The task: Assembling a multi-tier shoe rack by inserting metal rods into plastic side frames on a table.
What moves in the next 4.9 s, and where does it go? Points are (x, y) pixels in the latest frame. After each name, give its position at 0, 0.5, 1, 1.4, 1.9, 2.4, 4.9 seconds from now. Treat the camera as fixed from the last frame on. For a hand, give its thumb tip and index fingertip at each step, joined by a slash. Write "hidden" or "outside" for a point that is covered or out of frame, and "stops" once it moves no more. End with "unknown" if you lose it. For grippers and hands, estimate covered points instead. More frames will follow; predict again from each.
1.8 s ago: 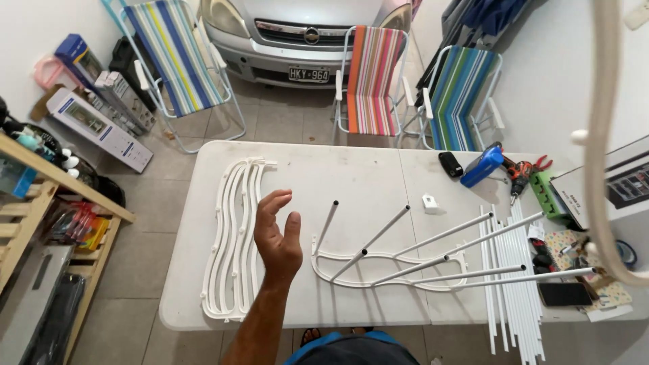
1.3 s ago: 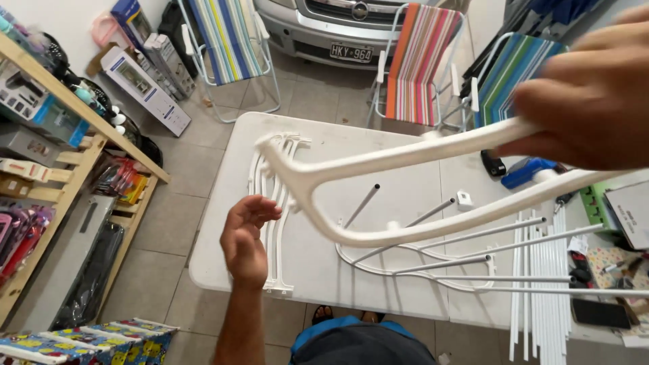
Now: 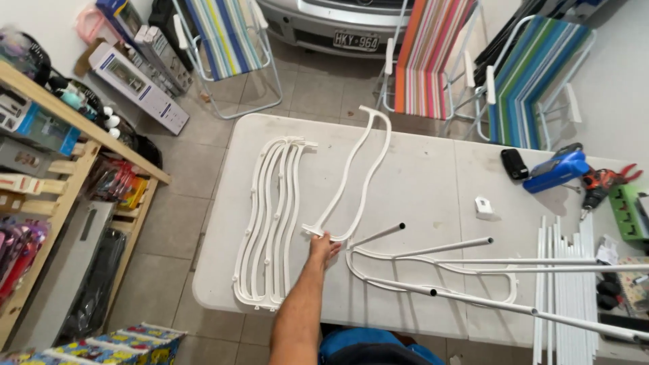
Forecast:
white wavy plastic side frame: (264, 223) (263, 222) (242, 193) outside (631, 357) (585, 292) outside
white side frame fitted with metal rods: (441, 276) (441, 276) (441, 276) (441, 276) (441, 276) (450, 278) (503, 298)
left hand: (325, 231)/(322, 232) (268, 245)/(263, 240) (245, 233)/(251, 229) (343, 307)/(365, 294) (340, 215)/(356, 208) (406, 241)/(417, 223) (326, 181)/(359, 208)

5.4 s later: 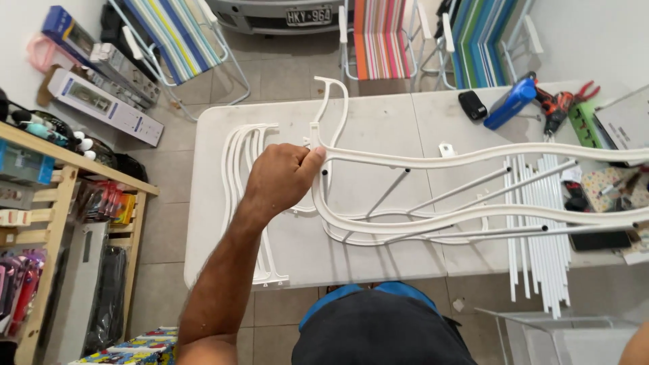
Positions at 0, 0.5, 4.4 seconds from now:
white wavy plastic side frame: (487, 185) (484, 181) (295, 153)
white wavy plastic side frame: (243, 203) (243, 203) (184, 142)
left hand: (317, 150)/(306, 181) (318, 154)/(296, 179) (249, 239)/(242, 223)

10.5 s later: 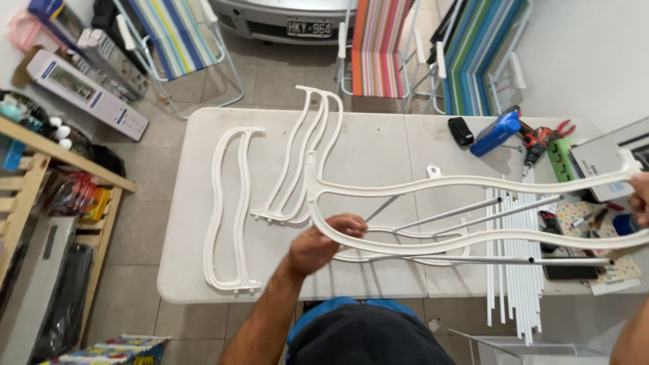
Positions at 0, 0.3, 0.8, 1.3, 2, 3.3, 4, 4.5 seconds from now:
white wavy plastic side frame: (477, 211) (473, 213) (470, 212) (471, 212) (469, 212) (462, 217) (462, 219) (451, 219)
left hand: (333, 240)/(358, 228) (397, 198)/(422, 194) (411, 190)/(417, 205) (411, 190)/(420, 202) (408, 187)/(427, 175) (449, 259)/(451, 267) (452, 254)/(429, 268) (441, 247)/(423, 268)
right hand: (633, 176)/(634, 191) (638, 177)/(627, 187) (643, 179)/(630, 182) (642, 178)/(630, 185) (641, 185)/(630, 187) (642, 191)/(637, 190) (641, 195)/(633, 193) (637, 200)/(627, 200)

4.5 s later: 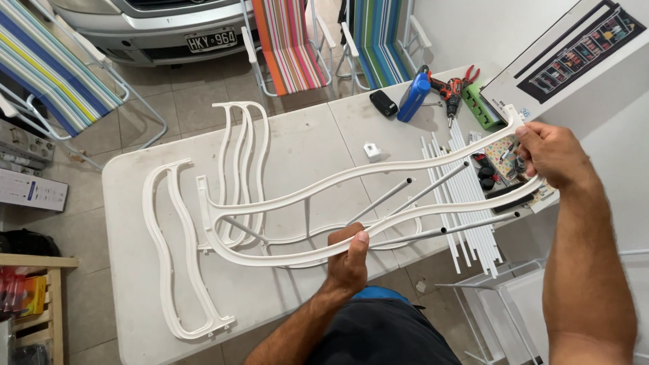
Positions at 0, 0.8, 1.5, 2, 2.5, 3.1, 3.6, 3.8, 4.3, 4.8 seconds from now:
white wavy plastic side frame: (373, 198) (374, 200) (372, 200) (372, 199) (373, 193) (372, 192) (372, 188) (373, 189) (372, 197) (344, 195)
left hand: (363, 232)/(356, 256) (399, 178)/(406, 189) (389, 175)/(399, 179) (389, 172)/(398, 180) (393, 168)/(396, 177) (397, 167)/(391, 169) (398, 165)/(388, 177) (397, 167)/(402, 161) (394, 161)/(410, 172) (355, 165)/(369, 148)
right hand: (520, 130)/(515, 131) (524, 131)/(515, 135) (523, 128)/(512, 136) (523, 128)/(513, 136) (523, 126)/(513, 134) (524, 124)/(515, 130) (521, 127)/(512, 135) (521, 128)/(513, 133) (523, 130)/(512, 133) (493, 130)/(487, 121)

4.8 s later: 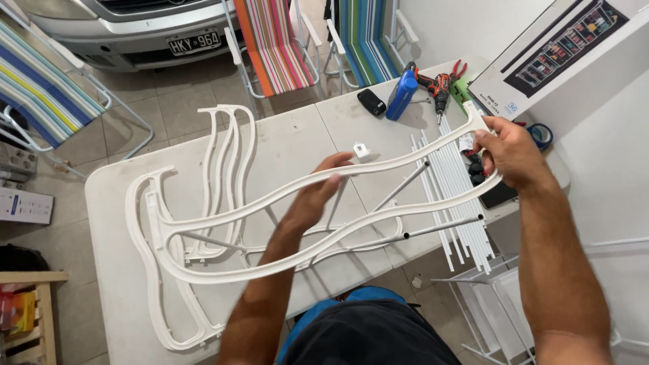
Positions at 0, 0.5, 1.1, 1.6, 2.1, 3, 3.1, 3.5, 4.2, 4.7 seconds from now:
white wavy plastic side frame: (330, 205) (326, 206) (344, 197) (341, 195) (329, 200) (327, 214) (325, 211) (321, 215) (317, 219) (313, 215)
white side frame fitted with metal rods: (324, 238) (324, 238) (345, 241) (335, 236) (319, 241) (327, 242) (327, 242) (329, 237) (330, 231) (335, 226)
left hand: (339, 175)/(353, 156) (386, 257)/(379, 228) (399, 212)/(401, 222) (402, 208)/(403, 220) (403, 208)/(406, 208) (379, 203)/(408, 207) (387, 187)/(397, 179) (424, 161)/(429, 165) (437, 151)/(433, 172) (432, 150)/(428, 164)
right hand: (478, 132)/(472, 123) (480, 146)/(505, 114) (422, 210)/(395, 200) (418, 207)/(396, 200) (410, 207)/(388, 199) (418, 225)/(403, 218) (434, 196)/(418, 191) (431, 157)/(423, 154) (435, 156)/(420, 142) (470, 220)/(459, 187)

